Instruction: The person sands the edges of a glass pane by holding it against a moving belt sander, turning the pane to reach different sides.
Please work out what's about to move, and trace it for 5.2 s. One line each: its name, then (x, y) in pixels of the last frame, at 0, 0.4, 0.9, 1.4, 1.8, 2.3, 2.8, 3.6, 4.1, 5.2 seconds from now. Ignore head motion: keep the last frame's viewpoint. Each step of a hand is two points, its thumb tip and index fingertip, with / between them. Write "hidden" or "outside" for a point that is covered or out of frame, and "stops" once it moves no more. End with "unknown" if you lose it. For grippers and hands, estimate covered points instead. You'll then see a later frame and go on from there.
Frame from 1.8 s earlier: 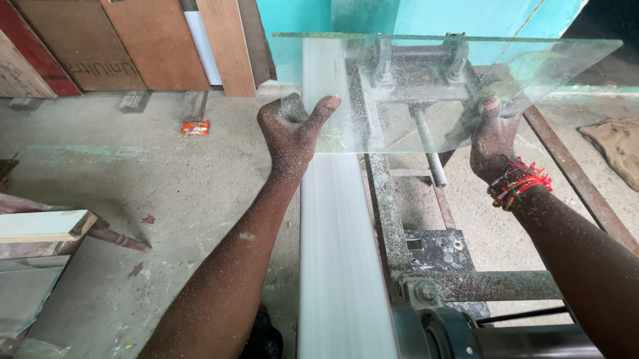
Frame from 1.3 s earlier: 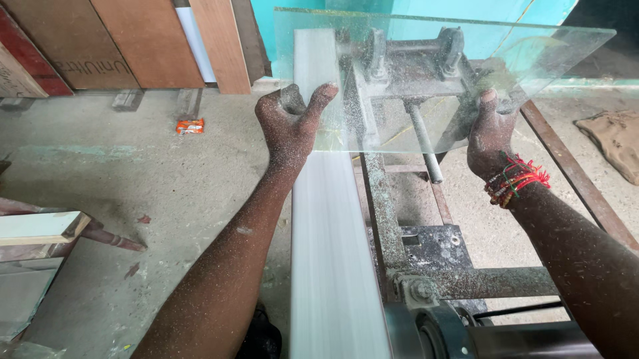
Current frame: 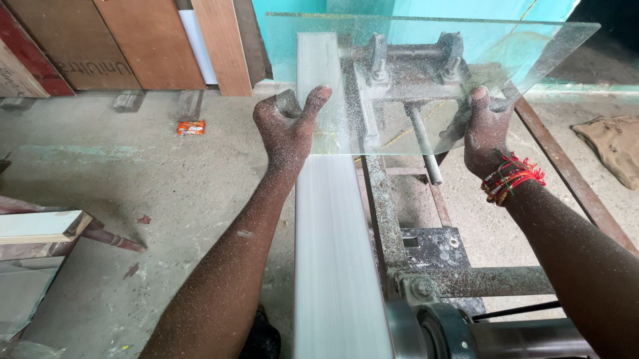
clear glass pane: (414, 85) (413, 85) (422, 88) (420, 89) (413, 89) (416, 86) (417, 76) (414, 71) (416, 67) (402, 57)
left hand: (327, 90)/(304, 122) (326, 93)/(302, 127) (333, 94)/(311, 123) (330, 96)/(308, 123) (324, 98)/(303, 121) (326, 93)/(304, 119) (330, 84)/(304, 116) (326, 81)/(308, 114) (329, 78)/(307, 116) (304, 71)/(279, 108)
right hand: (479, 88)/(494, 75) (478, 89)/(496, 77) (486, 95)/(494, 84) (483, 98)/(487, 89) (477, 96)/(479, 93) (481, 91)/(485, 86) (481, 88)/(489, 76) (477, 83)/(488, 70) (479, 80)/(491, 66) (465, 79)/(466, 77)

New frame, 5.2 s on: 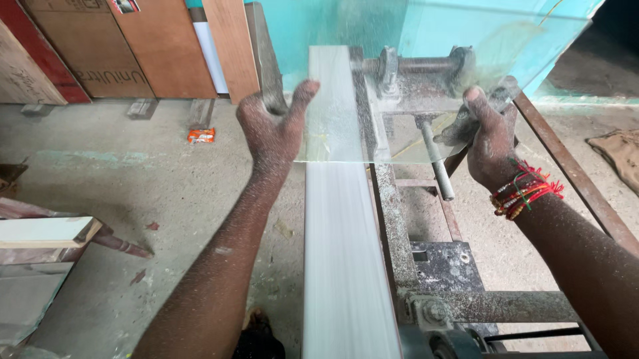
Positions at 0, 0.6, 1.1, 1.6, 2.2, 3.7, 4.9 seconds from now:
clear glass pane: (411, 72) (340, 55) (300, 66) (272, 75) (264, 80) (284, 82) (283, 51)
left hand: (314, 85)/(289, 121) (137, 9)/(134, 35) (245, 96)/(271, 120) (211, 128)/(252, 153) (205, 138)/(247, 162) (229, 128)/(260, 160) (243, 113)/(272, 143)
right hand: (475, 93)/(476, 91) (426, 53)/(411, 71) (400, 69)/(376, 92) (374, 90)/(360, 107) (362, 95)/(353, 112) (382, 92)/(376, 113) (390, 89)/(384, 112)

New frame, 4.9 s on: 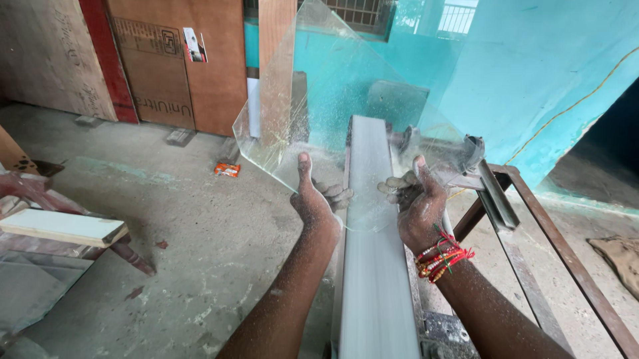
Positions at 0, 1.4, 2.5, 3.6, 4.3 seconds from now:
clear glass pane: (344, 118) (335, 128) (339, 128) (343, 129) (347, 128)
left hand: (303, 156)/(317, 183) (288, 161)/(305, 190) (291, 162)/(311, 187) (295, 162)/(313, 189) (298, 162)/(313, 190)
right hand: (422, 160)/(413, 177) (402, 153)/(402, 168) (405, 156)/(406, 171) (408, 155)/(408, 173) (412, 156)/(409, 178)

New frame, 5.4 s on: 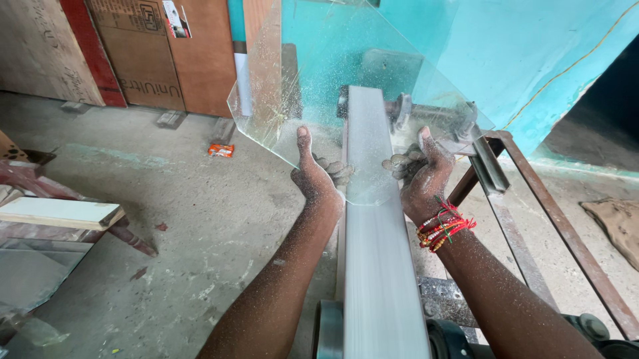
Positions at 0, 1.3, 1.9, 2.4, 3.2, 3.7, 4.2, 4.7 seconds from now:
clear glass pane: (351, 96) (377, 91) (423, 88) (437, 95) (418, 92) stops
left hand: (301, 130)/(316, 157) (329, 117)/(336, 140) (381, 116)/(361, 149) (399, 117)/(376, 151) (376, 109)/(353, 142) stops
right hand: (430, 127)/(420, 151) (448, 133)/(434, 156) (501, 153)/(456, 169) (503, 169)/(453, 178) (494, 160)/(440, 167) (491, 158)/(435, 157) (491, 159)/(429, 154) (490, 161)/(425, 156)

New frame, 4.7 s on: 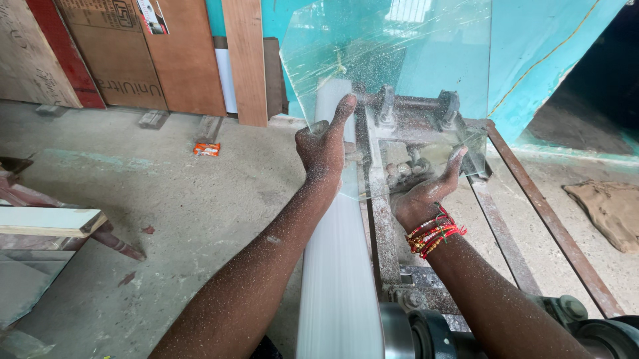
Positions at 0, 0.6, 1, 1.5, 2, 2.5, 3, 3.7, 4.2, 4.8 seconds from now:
clear glass pane: (391, 85) (385, 84) (378, 84) (374, 86) (375, 87) (374, 88) (372, 89) (369, 89) (368, 90) (373, 88)
left hand: (352, 102)/(330, 136) (348, 102)/(328, 137) (344, 104)/(326, 137) (341, 108)/(326, 141) (341, 108)/(328, 139) (341, 108)/(327, 142) (339, 108)/(325, 146) (337, 107)/(322, 146) (334, 108)/(322, 145) (332, 110)/(323, 140)
right hand: (469, 151)/(407, 148) (463, 143)/(408, 150) (461, 137)/(410, 148) (458, 138)/(416, 158) (460, 136)/(407, 145) (458, 138)/(418, 158) (456, 134)/(411, 149) (454, 134)/(412, 149) (453, 133)/(408, 145) (466, 142)/(416, 148)

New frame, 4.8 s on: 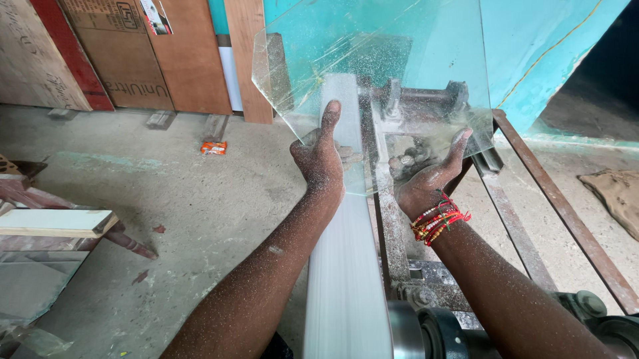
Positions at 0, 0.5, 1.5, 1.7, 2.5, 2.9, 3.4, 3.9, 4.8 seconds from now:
right hand: (475, 135)/(423, 142) (478, 140)/(431, 137) (478, 139)/(430, 140) (475, 139)/(441, 138) (476, 141)/(431, 142) (475, 139)/(432, 145) (472, 137)/(430, 140) (473, 136)/(430, 143) (472, 137)/(428, 146)

